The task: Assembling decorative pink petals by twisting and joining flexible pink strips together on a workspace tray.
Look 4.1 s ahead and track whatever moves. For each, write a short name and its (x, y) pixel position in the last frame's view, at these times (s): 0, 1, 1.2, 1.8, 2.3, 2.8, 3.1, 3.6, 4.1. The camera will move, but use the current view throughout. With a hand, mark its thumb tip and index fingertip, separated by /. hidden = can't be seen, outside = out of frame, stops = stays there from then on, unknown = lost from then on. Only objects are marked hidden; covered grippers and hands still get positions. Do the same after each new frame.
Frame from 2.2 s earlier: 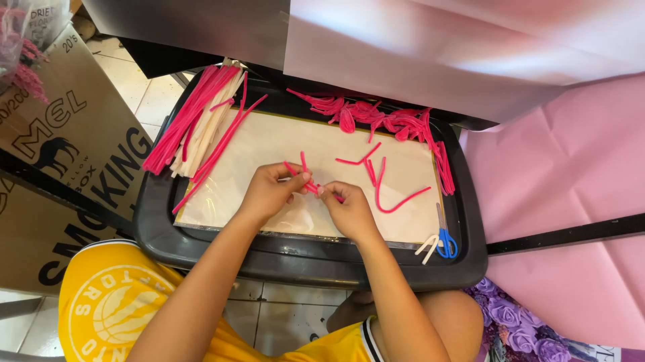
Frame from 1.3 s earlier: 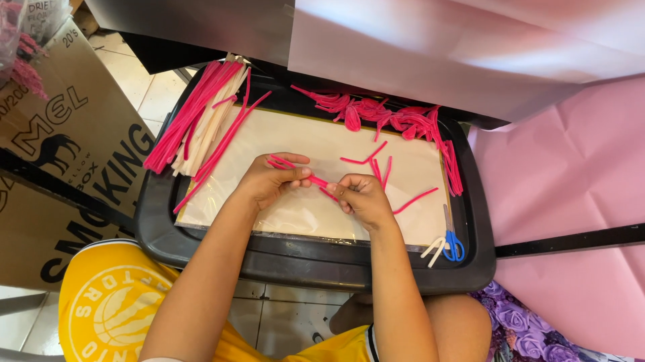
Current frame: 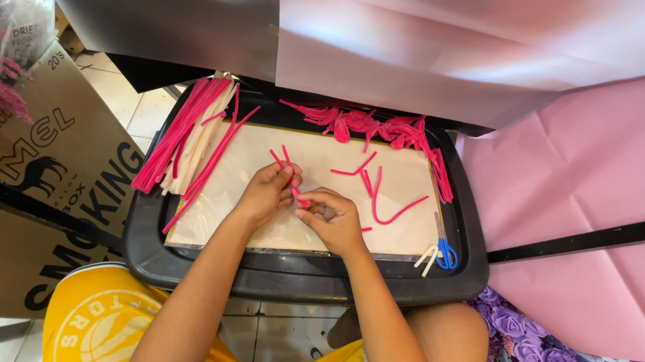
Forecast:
folded pink pipe cleaner: (294, 187) (284, 191) (283, 194) (307, 200) stops
left hand: (290, 168)/(302, 171) (280, 166)/(287, 176) (284, 170)/(294, 175) (311, 192)/(325, 200) (312, 200)/(314, 208) (310, 201)/(312, 206) (313, 201)/(314, 204) (314, 197)/(314, 206) (313, 199)/(311, 213)
right hand: (292, 212)/(296, 195) (287, 217)/(287, 212) (280, 225)/(280, 220) (308, 191)/(309, 185) (307, 195)/(317, 178) (311, 189)/(308, 184) (311, 190)/(307, 189) stops

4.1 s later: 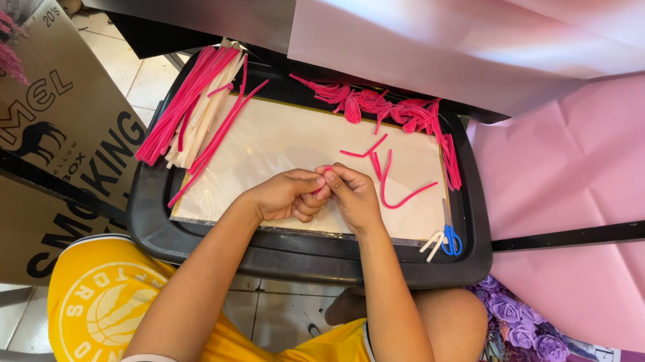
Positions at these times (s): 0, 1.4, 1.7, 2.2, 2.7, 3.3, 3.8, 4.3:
folded pink pipe cleaner: (321, 183) (335, 175) (342, 172) (329, 156) (312, 154) hidden hidden (306, 164)
long bent pink pipe cleaner: (392, 206) (392, 206) (392, 206) (392, 206) (384, 174) (321, 175) (304, 162) (324, 166)
left hand: (324, 180)/(321, 194) (334, 169)/(317, 188) (338, 174)/(320, 192) (322, 163)/(328, 177) (307, 167)/(305, 161) (336, 172)/(344, 157) (329, 160)/(345, 168) (340, 179)/(336, 201)
right hand: (323, 172)/(317, 170) (350, 161)/(344, 157) (358, 161)/(352, 158) (370, 163)/(371, 152) (383, 185)/(387, 185) (367, 167)/(365, 167) (325, 179)/(323, 181) (341, 166)/(337, 172)

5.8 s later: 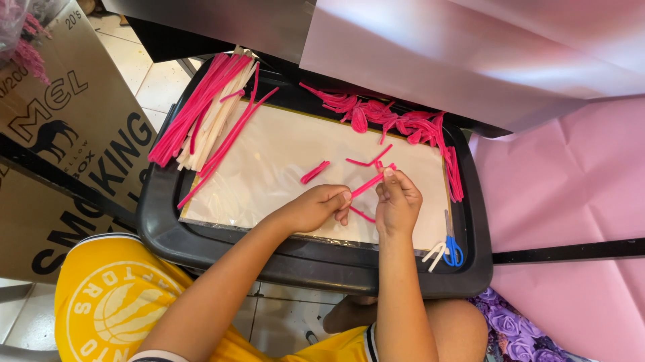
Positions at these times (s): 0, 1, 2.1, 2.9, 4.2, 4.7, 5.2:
folded pink pipe cleaner: (314, 172) (314, 172) (314, 172) (314, 172) (343, 175) (341, 178) (356, 184)
long bent pink pipe cleaner: (367, 185) (370, 183) (376, 195) (394, 195) (300, 159) (319, 176) (309, 167)
left hand: (351, 196)/(342, 215) (337, 183)/(333, 195) (350, 212)/(349, 226) (341, 206)/(340, 221) (311, 178)/(316, 173) (325, 195)/(330, 192) (316, 189)/(320, 183)
right hand: (386, 169)/(383, 170) (407, 168)/(399, 168) (407, 177)/(401, 183) (419, 176)/(410, 179) (341, 175)/(349, 172) (343, 184)/(349, 165) (360, 188)/(370, 167)

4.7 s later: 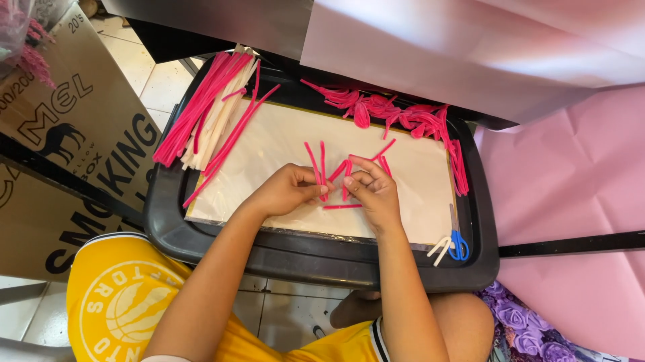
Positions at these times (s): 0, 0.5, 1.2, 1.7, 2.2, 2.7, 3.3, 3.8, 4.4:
folded pink pipe cleaner: (344, 174) (359, 180) (328, 193) (321, 196) (324, 199) (328, 196) (328, 189) stops
long bent pink pipe cleaner: (321, 173) (312, 163) (316, 162) (305, 150) (310, 153) (312, 155) (315, 163) stops
left hand: (328, 191)/(333, 188) (318, 185)/(323, 180) (324, 178)/(325, 180) (314, 161)/(316, 165) (319, 165)/(323, 167) (318, 167)/(322, 166) (319, 176)/(323, 172) stops
right hand: (346, 180)/(351, 160) (363, 183)/(372, 162) (328, 197)/(332, 184) (325, 201)/(327, 175) (328, 190)/(314, 186) (334, 184)/(327, 176) (344, 181)/(340, 176) stops

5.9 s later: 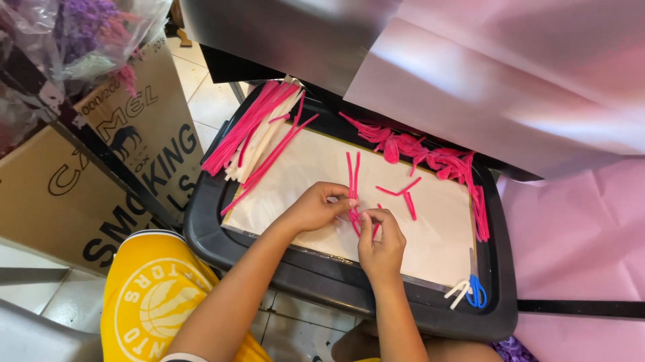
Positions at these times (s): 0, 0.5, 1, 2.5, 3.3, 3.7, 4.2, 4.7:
long bent pink pipe cleaner: (353, 189) (351, 189) (349, 192) (344, 185) (344, 184) (342, 180) (350, 176) (355, 182)
left hand: (355, 202)/(357, 203) (354, 200)/(357, 201) (354, 201)/(357, 202) (352, 196)/(354, 199) (351, 195)/(354, 195) (348, 189)/(351, 187) (349, 197)/(352, 194) (350, 201)/(355, 199)
right hand: (367, 213)/(364, 213) (364, 214)/(365, 220) (359, 214)/(362, 221) (355, 213)/(357, 209) (354, 219)/(359, 218) (352, 216)/(353, 213) (375, 207)/(380, 196) (413, 215)/(414, 205)

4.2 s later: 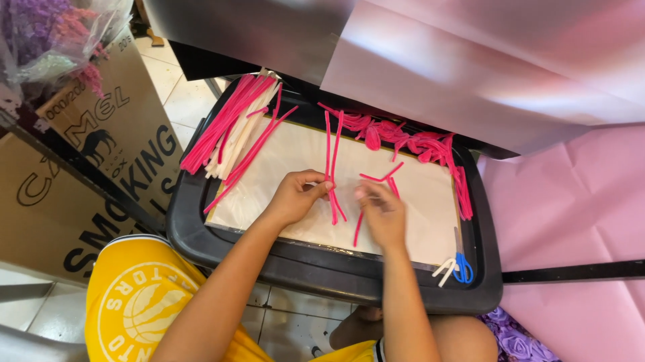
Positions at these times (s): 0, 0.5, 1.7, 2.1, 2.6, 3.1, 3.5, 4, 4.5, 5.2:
folded pink pipe cleaner: (335, 203) (334, 208) (340, 210) (333, 204) (334, 201) (329, 210) (332, 213) (346, 225) (343, 221) (328, 221)
long bent pink pipe cleaner: (331, 164) (336, 169) (336, 172) (331, 169) (328, 166) (340, 176) (338, 175) (346, 187) (352, 183) (345, 185)
short folded pink pipe cleaner: (393, 187) (389, 187) (357, 195) (350, 194) (357, 189) (358, 193) (359, 191) (343, 207) (353, 205) (339, 210)
left hand: (331, 185)/(334, 182) (332, 189)/(337, 187) (336, 192)/(339, 187) (331, 186)/(332, 182) (330, 183)/(331, 178) (330, 194)/(333, 189) (331, 197)/(332, 192) (339, 213)/(341, 208) (353, 206)/(356, 202) (346, 201)/(350, 197)
right hand: (357, 193)/(362, 181) (397, 199)/(397, 189) (352, 200)/(351, 203) (344, 204)/(354, 176) (358, 195)/(359, 192) (362, 196)/(361, 195) (363, 196)/(363, 195) (346, 205)/(343, 204) (349, 200)/(355, 204) (337, 206)/(338, 208)

